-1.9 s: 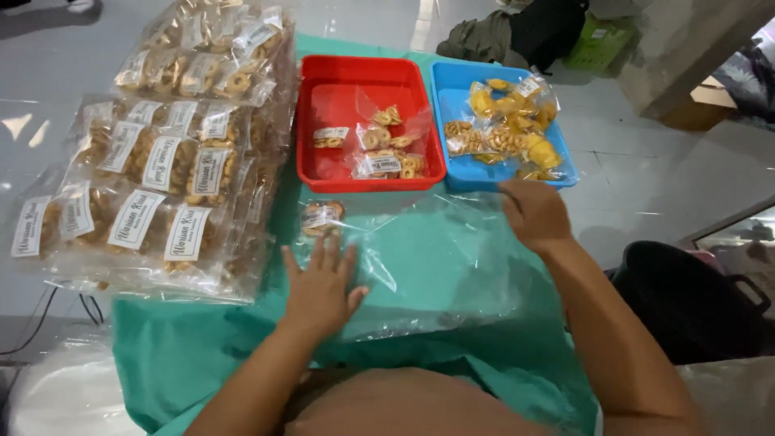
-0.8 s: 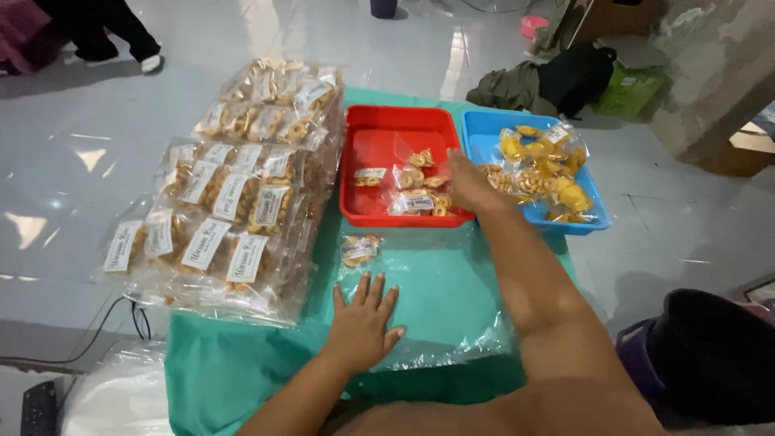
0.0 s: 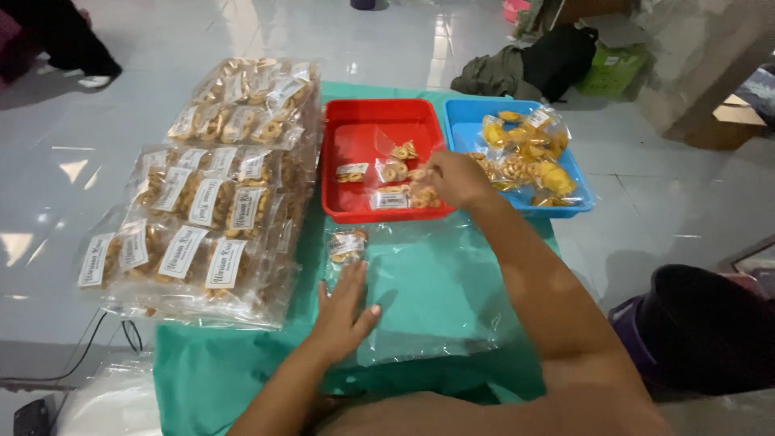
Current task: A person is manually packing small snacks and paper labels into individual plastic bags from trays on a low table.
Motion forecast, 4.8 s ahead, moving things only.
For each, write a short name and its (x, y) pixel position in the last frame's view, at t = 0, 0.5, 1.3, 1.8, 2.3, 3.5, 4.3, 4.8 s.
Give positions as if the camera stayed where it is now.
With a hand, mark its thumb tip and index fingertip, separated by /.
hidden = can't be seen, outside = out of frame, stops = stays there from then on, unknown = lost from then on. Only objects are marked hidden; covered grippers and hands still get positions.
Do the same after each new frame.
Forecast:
large clear plastic bag: (421, 293) (421, 293) (421, 293) (421, 293) (424, 314) (430, 309) (406, 305) (401, 309)
labelled ring snack packet: (397, 196) (420, 341) (435, 342) (451, 340) (593, 298) (516, 296) (394, 289) (374, 286)
left hand: (378, 309)/(365, 264) (416, 319)/(424, 306) (412, 326)/(428, 317) (433, 330)/(438, 324) (512, 347)/(519, 311) (507, 330)/(512, 287) (516, 360)/(530, 316) (370, 311)/(351, 278)
right hand: (434, 176)/(433, 174) (433, 289)/(417, 285) (459, 360)/(442, 331) (469, 334)/(460, 301) (607, 303)/(614, 273) (518, 290)/(510, 275) (435, 290)/(421, 266) (393, 289)/(397, 270)

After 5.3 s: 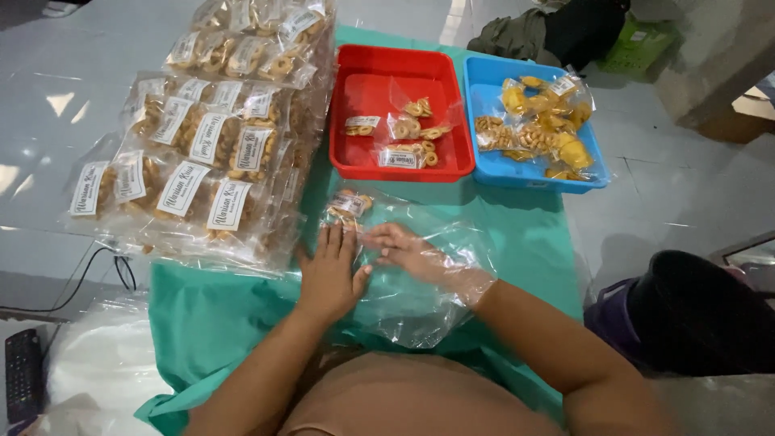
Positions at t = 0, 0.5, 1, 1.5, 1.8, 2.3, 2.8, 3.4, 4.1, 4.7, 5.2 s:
large clear plastic bag: (400, 266) (411, 260) (447, 264) (452, 268) (459, 268) (436, 240) (432, 241) (443, 246) (443, 246) (429, 259) (418, 256)
labelled ring snack packet: (346, 233) (343, 223) (366, 231) (367, 235) (360, 234) (331, 220) (335, 226) stops
labelled ring snack packet: (400, 157) (400, 157) (400, 157) (400, 157) (400, 157) (400, 157) (400, 155) (394, 227) (424, 245) (549, 212) (486, 268)
left hand: (369, 267)/(351, 231) (387, 265)/(351, 226) (377, 261)/(365, 223) (376, 264)/(361, 221) (376, 265)/(368, 226) (367, 249)/(345, 217) (374, 265)/(360, 249) (391, 235)/(382, 211) (416, 239)/(409, 224) (428, 289)/(430, 255) (439, 318)/(456, 275)
right hand: (384, 249)/(372, 227) (436, 255)/(420, 240) (450, 263)/(428, 232) (400, 250)/(392, 233) (400, 259)/(383, 240) (548, 176)/(546, 172) (405, 157)/(420, 154) (407, 241)/(413, 226) (440, 251)/(434, 226) (544, 221)/(547, 208) (493, 257)/(489, 246)

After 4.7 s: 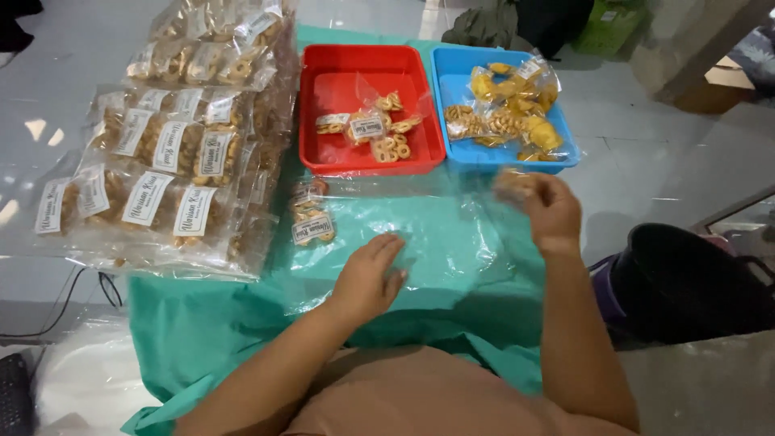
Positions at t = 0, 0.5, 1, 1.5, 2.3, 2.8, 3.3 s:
large clear plastic bag: (400, 245) (391, 243) (373, 243) (371, 244) (375, 247) (395, 255) (407, 244)
labelled ring snack packet: (516, 188) (460, 249) (383, 247) (340, 262) (286, 276) (292, 268) (325, 240)
left hand: (403, 274)/(403, 241) (418, 302)/(429, 258) (436, 323)/(454, 280) (419, 283)/(431, 259) (424, 316)/(440, 281) (311, 313)/(307, 274) (313, 268)/(321, 242)
right hand: (514, 197)/(517, 184) (467, 238)/(464, 228) (401, 231)/(390, 232) (350, 242)/(348, 238) (352, 253)/(322, 262) (372, 235)/(353, 217) (427, 238)/(413, 219)

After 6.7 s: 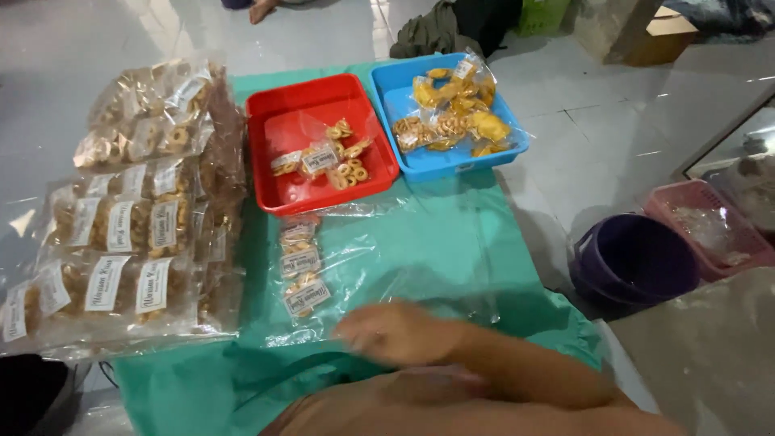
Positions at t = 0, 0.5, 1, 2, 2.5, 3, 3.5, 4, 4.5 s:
large clear plastic bag: (387, 269) (384, 273) (401, 264) (393, 274) (404, 270) (403, 277) stops
labelled brownish snack packet: (299, 228) (299, 228) (299, 228) (299, 228) (299, 228) (299, 228) (299, 228) (299, 228) (311, 238)
labelled ring snack packet: (299, 258) (299, 258) (306, 261) (300, 264) (308, 265) (311, 267) stops
labelled ring snack packet: (305, 294) (297, 297) (310, 297) (299, 300) (309, 302) (310, 302) (314, 312) stops
right hand: (364, 348)/(341, 335) (471, 242)/(475, 246) (458, 242)/(445, 228) (438, 258)/(423, 244) (400, 279)/(378, 258) (362, 308)/(332, 286) (353, 304)/(328, 290) (357, 291)/(334, 271) (359, 269)/(335, 246)

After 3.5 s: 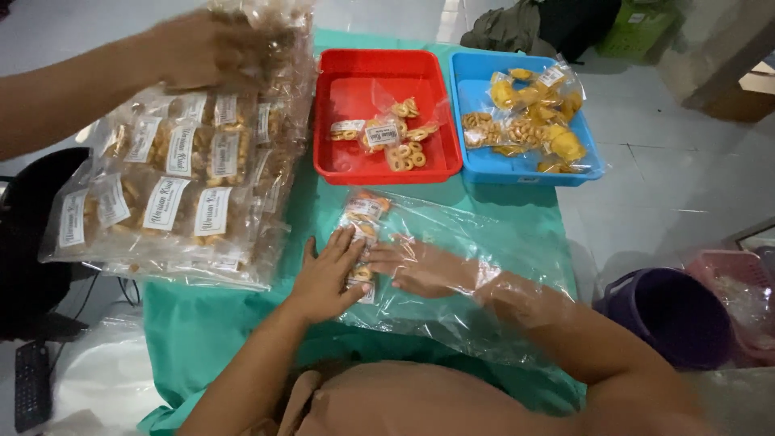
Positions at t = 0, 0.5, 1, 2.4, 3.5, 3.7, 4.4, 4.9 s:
large clear plastic bag: (451, 276) (451, 276) (451, 276) (432, 260) (422, 254) (420, 251) (427, 255) (427, 255)
labelled brownish snack packet: (367, 207) (367, 207) (367, 208) (344, 198) stops
labelled ring snack packet: (362, 237) (363, 238) (362, 242) (347, 227) (342, 230) stops
labelled ring snack packet: (361, 283) (361, 283) (362, 280) hidden hidden hidden hidden (342, 270)
labelled ring snack packet: (420, 133) (420, 133) (420, 133) (420, 133) (420, 133) (420, 133) (421, 146) (444, 242)
left hand: (368, 290)/(363, 241) (369, 289)/(364, 240) (370, 294)/(366, 239) (395, 287)/(382, 242) (380, 279)/(376, 246) (376, 274)/(370, 242) (375, 241)/(362, 208) (429, 289)/(411, 233)
right hand: (394, 284)/(373, 264) (398, 272)/(380, 247) (403, 252)/(386, 223) (511, 243)/(508, 222) (459, 249)/(452, 236) (429, 206)/(423, 189) (467, 162)/(441, 152) (522, 232)/(484, 235)

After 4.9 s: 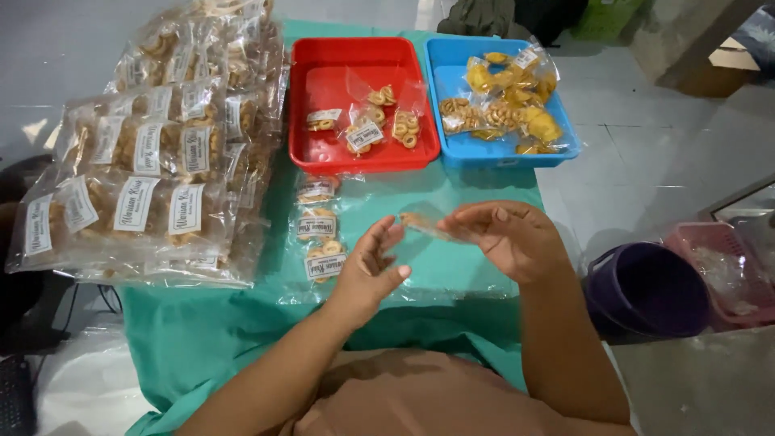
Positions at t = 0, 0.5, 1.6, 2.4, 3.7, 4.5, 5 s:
labelled ring snack packet: (424, 225) (424, 287) (405, 257) (411, 248) (540, 205) (493, 231) (530, 190)
left hand: (412, 272)/(392, 219) (415, 279)/(420, 262) (399, 262)/(368, 214) (392, 254)/(388, 240) (460, 276)/(451, 242) (457, 283)/(459, 240) (456, 285)/(460, 244)
right hand: (499, 209)/(462, 215) (488, 218)/(455, 222) (428, 243)/(414, 242) (427, 259)/(423, 220) (570, 206)/(558, 197) (512, 230)/(504, 221) (550, 204)/(550, 191)

